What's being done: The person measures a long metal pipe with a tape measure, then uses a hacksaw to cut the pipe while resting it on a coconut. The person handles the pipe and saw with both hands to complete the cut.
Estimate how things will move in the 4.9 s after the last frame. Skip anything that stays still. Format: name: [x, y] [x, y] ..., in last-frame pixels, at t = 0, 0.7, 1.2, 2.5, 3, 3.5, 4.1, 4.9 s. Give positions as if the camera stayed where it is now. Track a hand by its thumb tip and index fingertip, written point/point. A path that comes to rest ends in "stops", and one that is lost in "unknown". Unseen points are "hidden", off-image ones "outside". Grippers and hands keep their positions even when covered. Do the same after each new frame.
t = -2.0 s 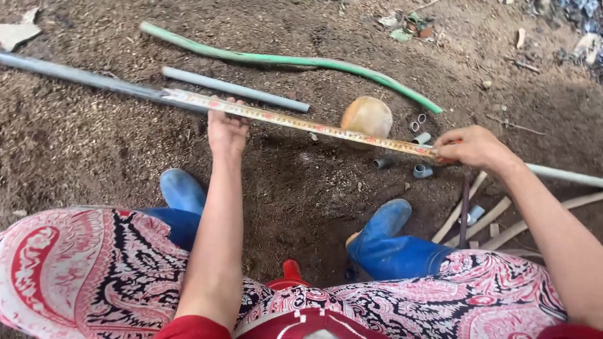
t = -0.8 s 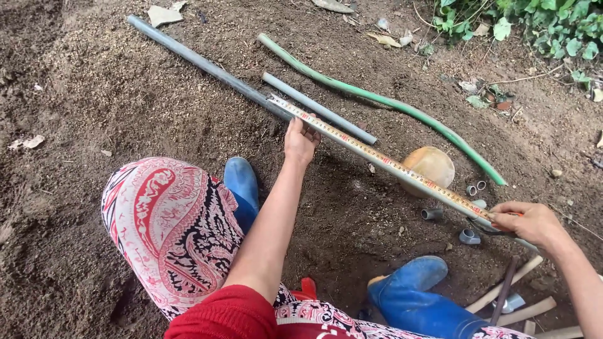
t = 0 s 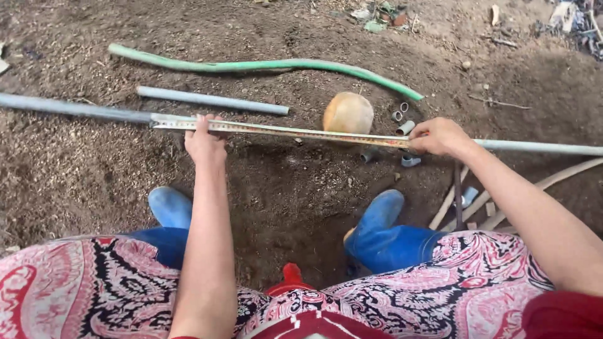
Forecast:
long pale gray pipe, wider: [528, 147] [526, 147] [521, 150] [518, 150] stops
right hand: [410, 146]/[410, 140] [409, 148]/[407, 143] [418, 149]/[418, 145] [408, 151]/[408, 150] stops

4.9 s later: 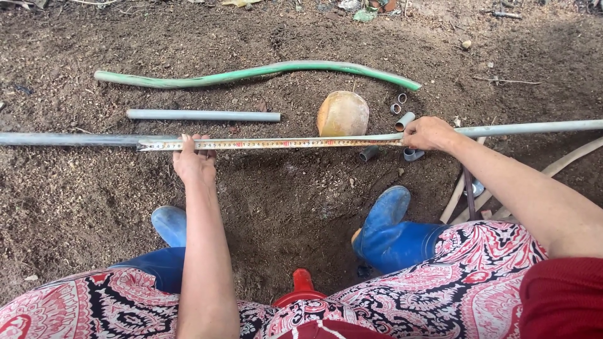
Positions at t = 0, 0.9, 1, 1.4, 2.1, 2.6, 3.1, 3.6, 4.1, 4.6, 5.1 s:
tape measure with orange case: [278, 144] [275, 58] [272, 66] [284, 66] [302, 75] [321, 91] [323, 102] [298, 108] [305, 99] [280, 114] [285, 112]
long pale gray pipe, thinner: [266, 140] [273, 152] [273, 150] [168, 100] [107, 142] [22, 136] outside outside stops
long pale gray pipe, wider: [518, 128] [521, 133] [524, 131] [432, 116] [408, 136] [348, 114] [371, 140] [373, 137] [289, 102] [300, 115] [309, 116]
green pipe with dark gray end: hidden hidden hidden hidden hidden hidden hidden outside [549, 129] [482, 146] [485, 147]
left hand: [183, 136]/[178, 140] [254, 144]/[242, 146] [259, 146]/[249, 146] [168, 93]/[163, 95] [202, 129]/[201, 127] [192, 116]/[199, 118] [114, 146]/[82, 155] [253, 162]/[244, 146] [89, 96]/[99, 86] [114, 115]/[110, 103] [112, 114]/[115, 99]
right hand: [403, 145]/[406, 143] [421, 116]/[420, 114] [419, 118]/[420, 114] [449, 109]/[446, 109] [456, 115]/[454, 113] [455, 117]/[453, 112] [451, 122]/[449, 117] [454, 122]/[455, 121] [461, 124]/[456, 122] [434, 120]/[430, 121] [436, 119]/[433, 117]

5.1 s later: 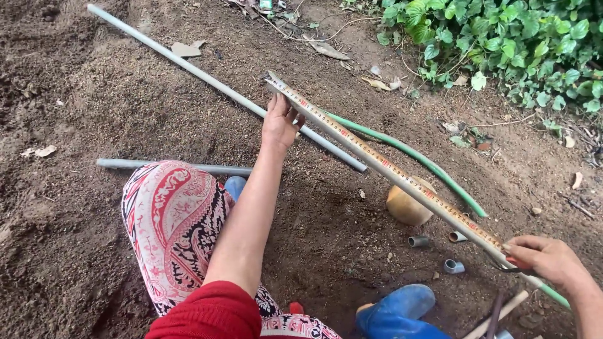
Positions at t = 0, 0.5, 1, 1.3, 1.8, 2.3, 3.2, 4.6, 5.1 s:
tape measure with orange case: [388, 167] [389, 162] [381, 165] [380, 161] [372, 157] [370, 150] [368, 149] [397, 167] [407, 177]
long pale gray pipe, wider: [400, 182] [401, 182] [395, 179] [396, 178] [384, 167] [384, 164] [382, 164] [415, 190] [415, 183]
green pipe with dark gray end: [558, 298] [555, 295] outside outside outside outside outside outside outside
left hand: [277, 95]/[281, 88] [277, 95]/[278, 89] [271, 87]/[283, 84] [295, 86]/[291, 79] [288, 82]/[289, 80] [293, 78]/[293, 74] [292, 80]/[289, 72] [296, 85]/[293, 82] [289, 79]/[289, 77]
right hand: [509, 251]/[505, 249] [514, 254]/[511, 253] [508, 253]/[502, 251] [504, 259]/[500, 257] [487, 253]/[484, 255] [486, 243]/[481, 237] [483, 240]/[480, 239] [543, 279]/[541, 273] [554, 293]/[554, 289]

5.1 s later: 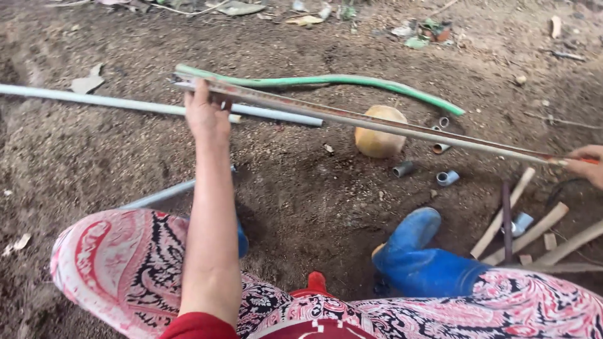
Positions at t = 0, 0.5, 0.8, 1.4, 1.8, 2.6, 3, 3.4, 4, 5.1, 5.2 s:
tape measure with orange case: [372, 120] [389, 127] [373, 129] [358, 138] [355, 136] [347, 131] [356, 138] [347, 140] [344, 140] [335, 140] [333, 140]
long pale gray pipe, wider: [377, 126] [370, 129] [357, 122] [333, 123] [329, 125] [338, 122] [338, 131] [339, 131] [339, 134] [333, 135] [331, 135]
green pipe with dark gray end: outside [564, 175] outside outside outside outside outside outside outside outside outside
left hand: [197, 80]/[198, 76] [207, 78]/[201, 82] [204, 77]/[210, 76] [193, 82]/[194, 82] [194, 86]/[195, 85] [195, 88]/[195, 86] [186, 96]/[188, 97] [185, 96]/[189, 95] [187, 98]/[191, 97] stops

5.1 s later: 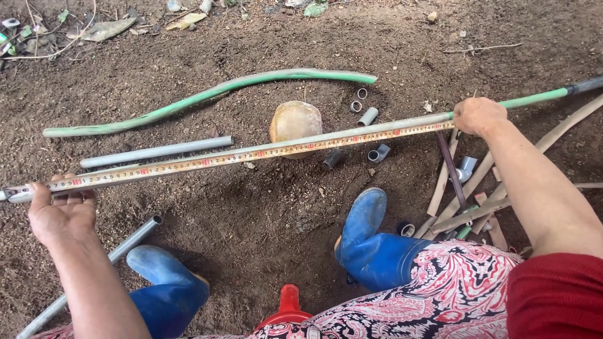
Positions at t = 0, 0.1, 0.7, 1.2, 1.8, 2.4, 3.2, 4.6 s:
tape measure with orange case: [236, 158] [234, 158] [263, 152] [285, 148] [276, 148] [229, 165] [232, 172] [253, 57]
long pale gray pipe, wider: [231, 153] [229, 154] [252, 152] [282, 143] [257, 151] [221, 157] [224, 161] [236, 188]
green pipe with dark gray end: [542, 97] [542, 97] hidden hidden hidden [537, 113] [543, 102] [406, 163]
left hand: [33, 190]/[40, 186] [34, 189]/[42, 184] [43, 185]/[51, 180] [62, 180]/[66, 181] [31, 196]/[56, 182] [70, 183]/[82, 171] [58, 188]/[68, 183] [225, 171]/[227, 167]
right hand: [460, 118]/[457, 125] [460, 119]/[458, 125] [467, 119]/[472, 115] unknown

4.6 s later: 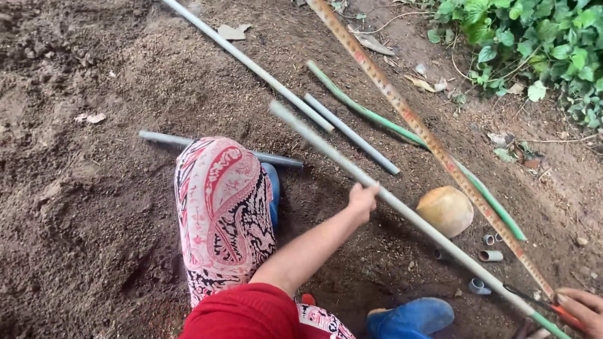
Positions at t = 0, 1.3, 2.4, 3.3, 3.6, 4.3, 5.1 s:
tape measure with orange case: [433, 146] [365, 161] [423, 183] [396, 176] [365, 163] [369, 153] [351, 157]
long pale gray pipe, wider: [400, 207] [294, 123] [265, 118] [268, 120] [275, 124] [328, 165] [325, 163]
green pipe with dark gray end: [551, 328] [467, 282] [490, 315] stops
left hand: [376, 186]/[374, 184] [339, 156]/[334, 152] [398, 257]/[407, 231] [337, 167]/[319, 176] [343, 175]/[322, 172] [396, 228]/[384, 222] [393, 226]/[384, 221]
right hand: [563, 301]/[555, 293] [512, 282]/[505, 277] outside [559, 313]/[554, 303] [538, 287]/[532, 282] [505, 257]/[501, 254] [487, 260]/[483, 258]

